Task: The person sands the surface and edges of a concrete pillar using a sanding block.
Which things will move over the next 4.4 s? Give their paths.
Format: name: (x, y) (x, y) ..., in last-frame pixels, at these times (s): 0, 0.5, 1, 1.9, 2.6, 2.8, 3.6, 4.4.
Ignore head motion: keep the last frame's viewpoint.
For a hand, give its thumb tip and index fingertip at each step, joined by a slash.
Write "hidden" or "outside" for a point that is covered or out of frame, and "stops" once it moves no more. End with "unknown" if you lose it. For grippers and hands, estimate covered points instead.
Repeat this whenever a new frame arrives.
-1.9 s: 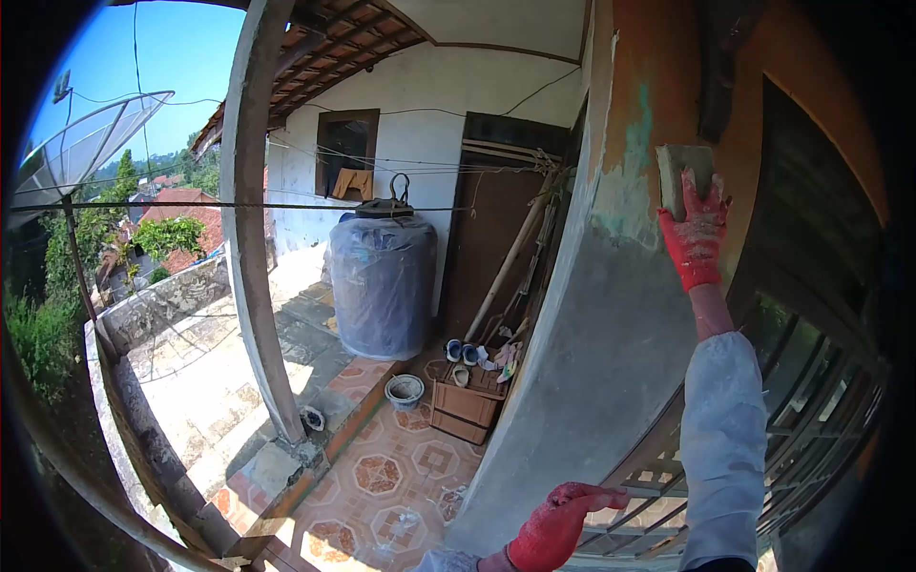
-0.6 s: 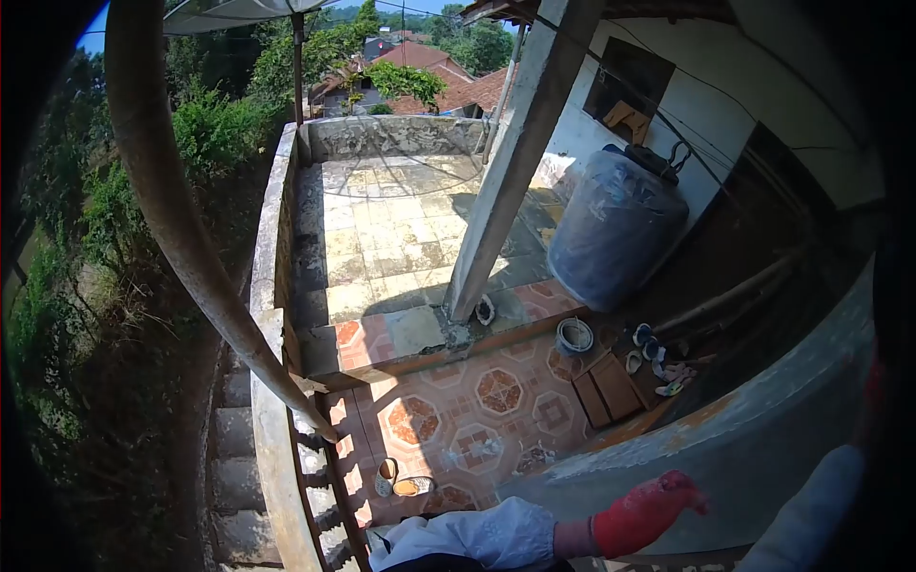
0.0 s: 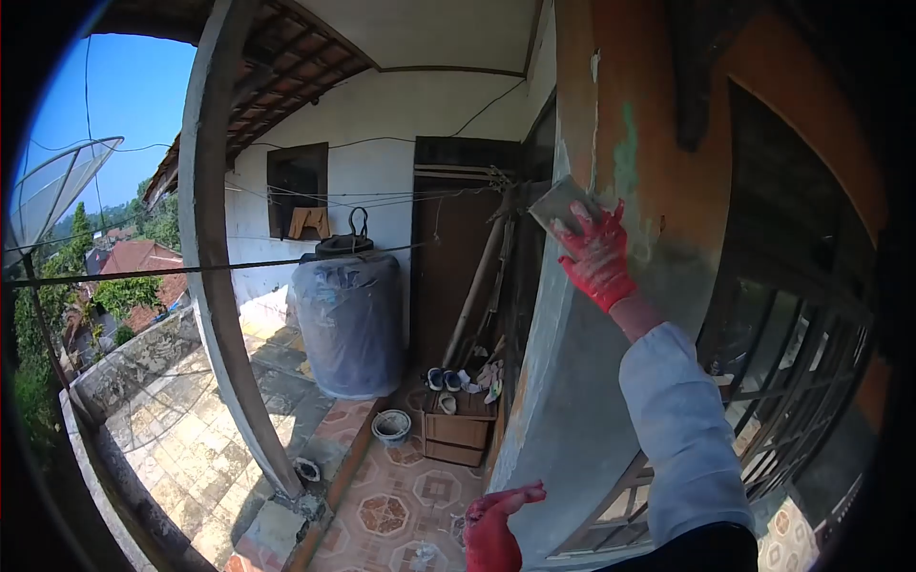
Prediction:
gray rectangular sanding block: (568, 214) (590, 262) (661, 231) (630, 263) (635, 265) (642, 259) (641, 195) (635, 220)
left hand: (517, 510)/(541, 499) (570, 498)/(588, 484) (580, 468)/(591, 440) (617, 263)/(612, 256) (622, 264)/(613, 245) (634, 264)/(629, 239) (633, 224)/(632, 220) (623, 233)/(615, 232)
right hand: (564, 254)/(559, 220) (589, 306)/(582, 274) (638, 257)/(667, 222) (618, 285)/(636, 261) (622, 308)/(641, 266) (629, 293)/(647, 257) (635, 225)/(638, 213) (629, 243)/(633, 235)

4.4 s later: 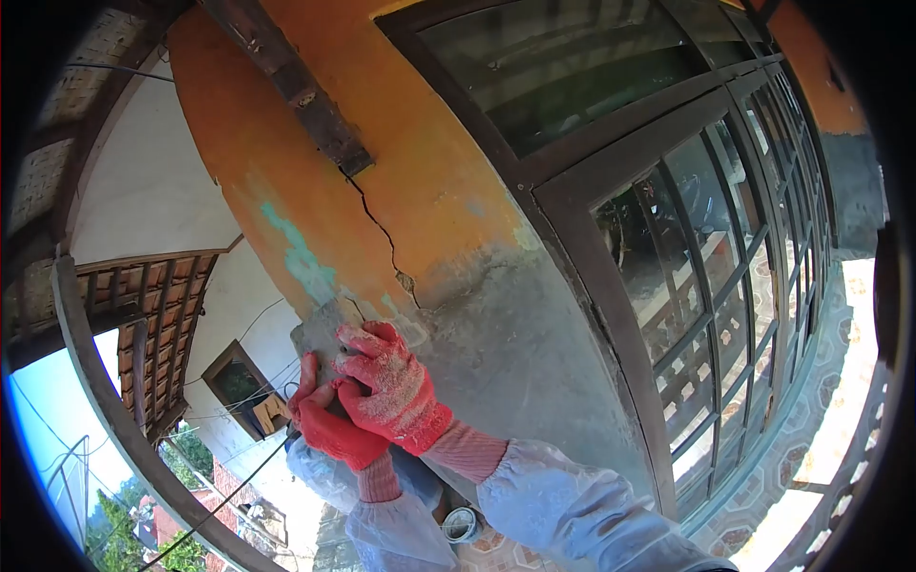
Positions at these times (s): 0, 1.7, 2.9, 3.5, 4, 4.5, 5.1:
gray rectangular sanding block: (331, 345) (346, 332) (351, 295) (359, 326) (335, 294) (340, 296) (313, 289)
left hand: (320, 380)/(316, 383) (336, 369)/(331, 363) (364, 326)/(363, 332) (362, 350)/(359, 345) (356, 329)/(349, 328) (362, 336)/(359, 339) (306, 356)/(303, 328)
right hand: (342, 379)/(341, 364) (359, 363)/(355, 351) (381, 320)/(373, 309) (388, 333)/(375, 326) (377, 312)/(365, 302) (383, 317)/(370, 310) (351, 305)/(339, 258)

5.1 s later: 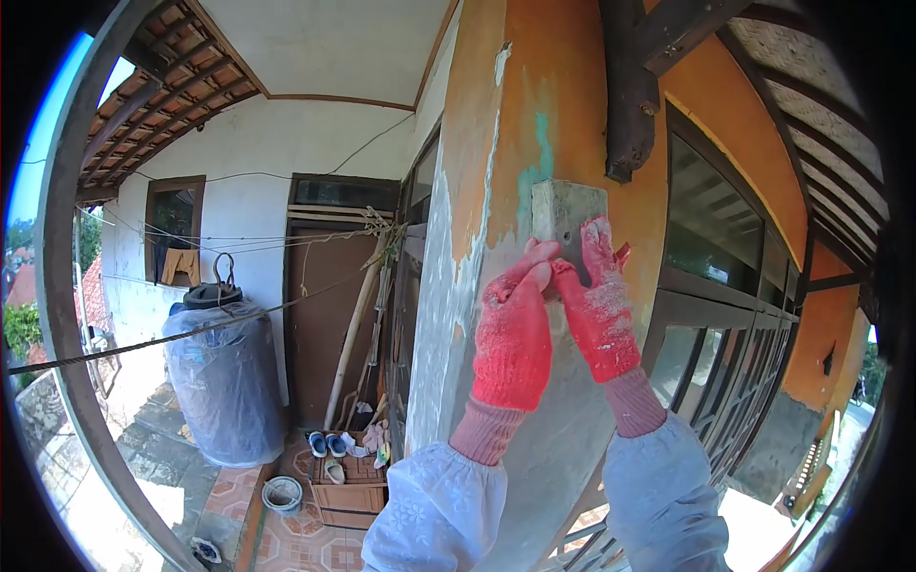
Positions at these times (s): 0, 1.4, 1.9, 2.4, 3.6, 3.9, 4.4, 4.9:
gray rectangular sanding block: (571, 229) (484, 275) (592, 243) (548, 256) (524, 217) (519, 170) (558, 241) (611, 305)
left hand: (544, 278)/(557, 253) outside outside outside/(498, 565) outside/(534, 566) outside/(540, 554) outside/(486, 557) outside/(566, 558)
right hand: (556, 264)/(578, 223) (490, 329)/(484, 277) (536, 290)/(559, 240) (525, 308)/(536, 261) (515, 261)/(522, 210) (522, 204)/(530, 153) (523, 305)/(532, 254) (579, 329)/(612, 293)

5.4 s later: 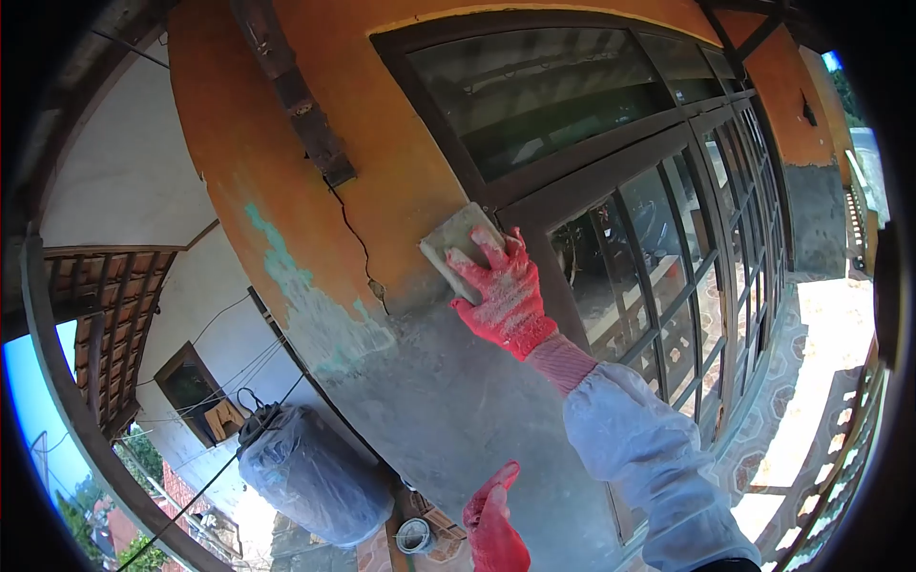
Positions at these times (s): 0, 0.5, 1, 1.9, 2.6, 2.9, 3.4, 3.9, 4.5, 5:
gray rectangular sanding block: (465, 253) (530, 284) (542, 291) (535, 292) (534, 283) (532, 273) (517, 259) (515, 258) (513, 263) (490, 235)
left hand: (496, 497)/(504, 475) (529, 294)/(520, 281) (515, 294)/(504, 293) (488, 291)/(508, 303) (528, 300)/(508, 293) (520, 296)/(500, 292) (517, 282)/(485, 263) (530, 284)/(502, 254) (525, 284)/(501, 258) (516, 281)/(491, 253)
right hand: (464, 297)/(468, 245) (532, 305)/(545, 267) (567, 305)/(560, 291) (547, 318)/(552, 285) (547, 309)/(549, 272) (550, 302)/(552, 267) (544, 288)/(541, 256) (548, 274)/(536, 256) (544, 270)/(530, 259) (537, 260)/(523, 245)

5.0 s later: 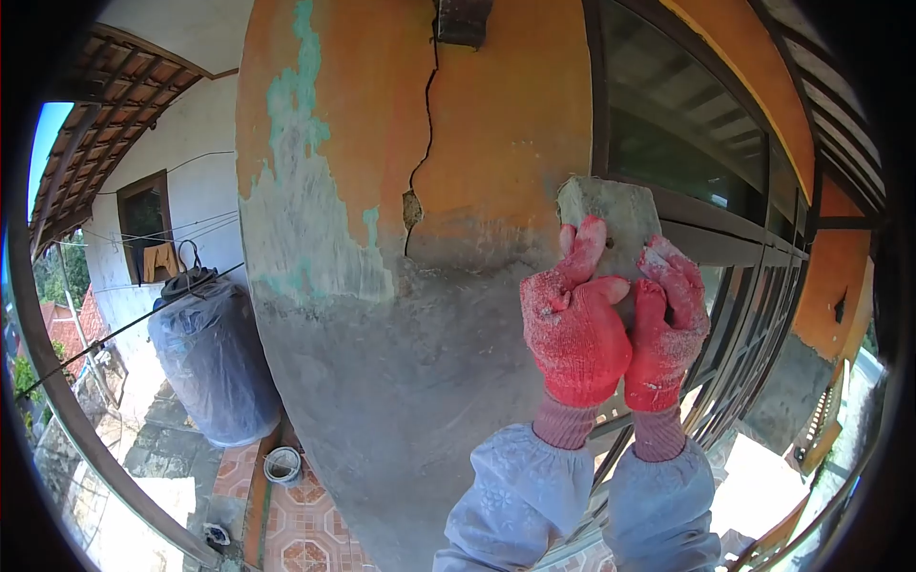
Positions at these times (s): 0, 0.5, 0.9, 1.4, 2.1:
gray rectangular sanding block: (610, 237) (598, 296) (598, 303) (600, 240) (602, 266)
left hand: (609, 316)/(603, 263) (597, 341)/(597, 312) (600, 334)/(593, 329) (597, 310)/(599, 297) (588, 331)/(590, 278)
right hand: (642, 305)/(641, 278) (636, 323)/(637, 300) (632, 336)/(627, 317) (639, 301)/(635, 276) (627, 318)/(624, 297)

